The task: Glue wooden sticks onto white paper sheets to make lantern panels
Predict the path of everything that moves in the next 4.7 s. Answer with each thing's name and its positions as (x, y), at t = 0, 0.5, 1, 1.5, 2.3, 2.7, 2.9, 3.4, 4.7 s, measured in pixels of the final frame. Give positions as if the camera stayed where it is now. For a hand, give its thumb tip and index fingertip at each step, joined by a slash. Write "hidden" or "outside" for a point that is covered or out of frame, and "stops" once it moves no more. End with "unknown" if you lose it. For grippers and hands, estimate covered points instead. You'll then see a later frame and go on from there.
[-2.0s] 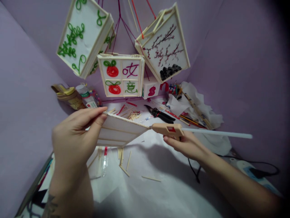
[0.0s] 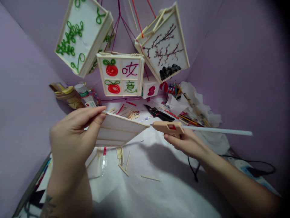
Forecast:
beige hot glue gun: (170, 128) (168, 130) (171, 129) (168, 130) (169, 128) (167, 130) (167, 130) (169, 129) (181, 124)
right hand: (163, 137)/(160, 135) (162, 137)/(160, 135) (163, 136)/(161, 135) (162, 137)/(160, 138) (163, 136)/(160, 135) (162, 137)/(159, 134) (162, 138)/(159, 137) (162, 138)/(161, 135) (170, 131)/(168, 132)

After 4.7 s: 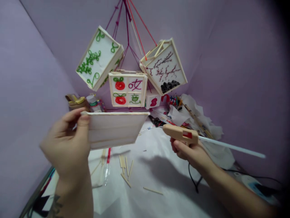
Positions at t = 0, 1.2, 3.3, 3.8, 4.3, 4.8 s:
beige hot glue gun: (182, 134) (265, 143) (166, 136) (183, 137) (199, 138) (193, 141)
square white paper panel with stick frame: hidden (168, 149) (164, 157) stops
right hand: (171, 140)/(170, 142) (232, 144)/(225, 141) (161, 153)/(159, 148) unknown

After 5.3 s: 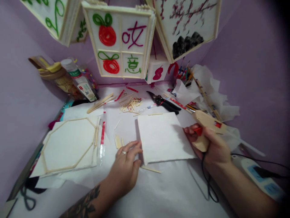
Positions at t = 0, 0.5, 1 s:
beige hot glue gun: (208, 125) (199, 123) (196, 125)
square white paper panel with stick frame: (164, 137) (157, 135) (152, 136)
left hand: (135, 159)/(142, 152) (126, 154)/(133, 144) (133, 158)/(139, 157)
right hand: (202, 127)/(197, 127) (193, 126)/(189, 125) (192, 128)/(187, 129)

